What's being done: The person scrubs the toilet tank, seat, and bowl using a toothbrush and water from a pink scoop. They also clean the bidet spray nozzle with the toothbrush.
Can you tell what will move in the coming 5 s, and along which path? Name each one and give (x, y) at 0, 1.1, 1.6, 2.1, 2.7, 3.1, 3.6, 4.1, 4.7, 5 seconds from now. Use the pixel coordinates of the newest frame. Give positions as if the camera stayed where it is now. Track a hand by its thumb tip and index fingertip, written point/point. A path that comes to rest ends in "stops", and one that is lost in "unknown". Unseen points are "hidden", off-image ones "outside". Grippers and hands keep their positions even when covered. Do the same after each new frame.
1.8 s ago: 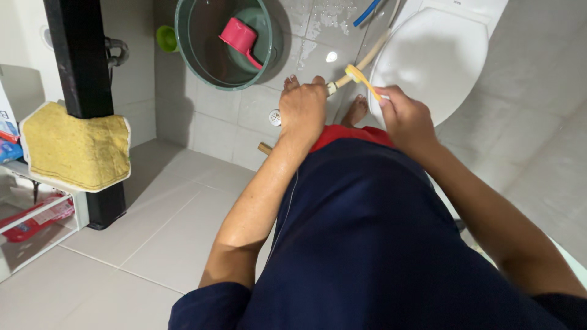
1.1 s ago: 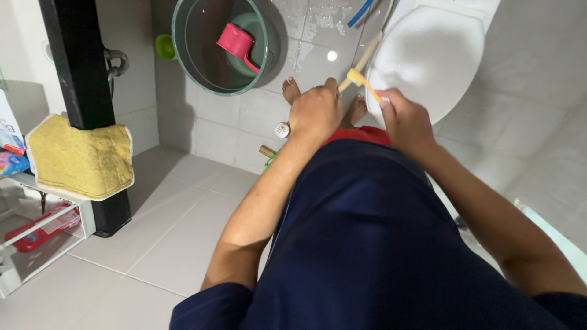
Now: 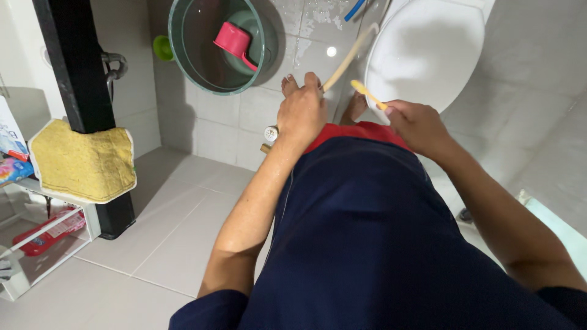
yellow toothbrush: (372, 97) (355, 109) (351, 98) (364, 98) (370, 97) (371, 96) (363, 91) (374, 96) (378, 94) (377, 91)
left hand: (324, 100)/(315, 87) (319, 105)/(313, 83) (333, 98)/(325, 91) (335, 97)/(330, 88) (334, 102)/(331, 90) (331, 109)/(332, 97) (341, 103)/(328, 99) stops
right hand: (388, 111)/(383, 107) (376, 115)/(365, 116) (372, 106)/(361, 107) (384, 106)/(371, 105) (394, 105)/(380, 104) (392, 106)/(377, 104) (390, 104)/(377, 102) (393, 102)/(380, 102) (398, 100)/(385, 99) (399, 98)/(386, 96)

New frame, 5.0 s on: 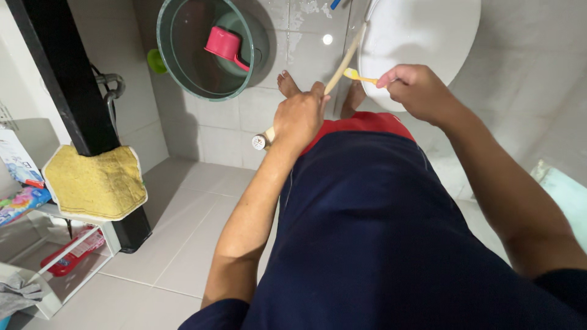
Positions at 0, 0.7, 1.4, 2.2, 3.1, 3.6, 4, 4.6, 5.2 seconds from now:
yellow toothbrush: (367, 80) (371, 74) (373, 64) (365, 60) (348, 47) (371, 18) (351, 46) (314, 83) (321, 81)
cream bidet sprayer with hose: (265, 138) (268, 142) (267, 141) (269, 144) (286, 117) (318, 84) (281, 93) (285, 92) (294, 91)
left hand: (330, 98)/(320, 96) (331, 104)/(321, 102) (330, 102)/(321, 101) (331, 103)/(322, 102) (346, 98)/(341, 89) (352, 124)/(324, 96) (299, 71)/(315, 75) (312, 77)/(326, 77) (321, 76)/(329, 73)
right hand: (390, 84)/(377, 84) (388, 77)/(378, 78) (391, 72)/(380, 71) (389, 68)/(378, 69) (350, 75)/(342, 75) (359, 42)/(354, 49) (350, 71)/(348, 64) (332, 80)/(337, 80) (334, 77)/(342, 81)

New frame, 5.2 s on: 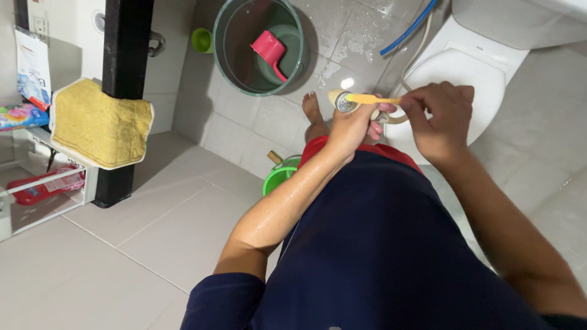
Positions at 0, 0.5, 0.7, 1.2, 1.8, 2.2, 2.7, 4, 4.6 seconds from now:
yellow toothbrush: (382, 100) (374, 108) (374, 105) (381, 101) (428, 67) (439, 58) (474, 46) (464, 45) (418, 99)
cream bidet sprayer with hose: (347, 103) (348, 101) (350, 100) (346, 100) (361, 96) (406, 92) (430, 95) (418, 84) (384, 97)
left hand: (377, 98)/(382, 99) (378, 96)/(385, 104) (379, 100)/(386, 102) (378, 100)/(387, 106) (390, 90)/(384, 113) (418, 102)/(412, 95) (441, 111)/(436, 87) (420, 87)/(429, 102) (406, 100)/(399, 97)
right hand: (395, 101)/(399, 107) (396, 105)/(401, 111) (399, 104)/(403, 110) (399, 101)/(403, 109) (417, 94)/(419, 103) (428, 91)/(428, 108) (467, 72)/(447, 103) (465, 73)/(447, 92) (435, 126)/(414, 134)

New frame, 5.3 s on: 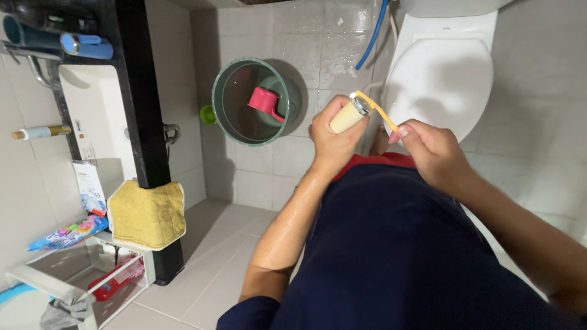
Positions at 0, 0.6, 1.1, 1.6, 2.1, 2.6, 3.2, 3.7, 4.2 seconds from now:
yellow toothbrush: (382, 113) (347, 92) (380, 77) (419, 9) outside outside outside (432, 14) outside
cream bidet sprayer with hose: (348, 116) (315, 98) (316, 96) (373, 11) outside outside outside outside outside
left hand: (368, 113)/(363, 111) (338, 101)/(332, 96) (322, 103)/(336, 92) (369, 33)/(378, 23) outside outside outside outside outside
right hand: (399, 126)/(389, 139) (363, 113)/(358, 123) (344, 96)/(350, 97) (388, 9)/(389, 30) outside outside outside/(399, 1) (409, 16)/(398, 20) outside/(392, 4)

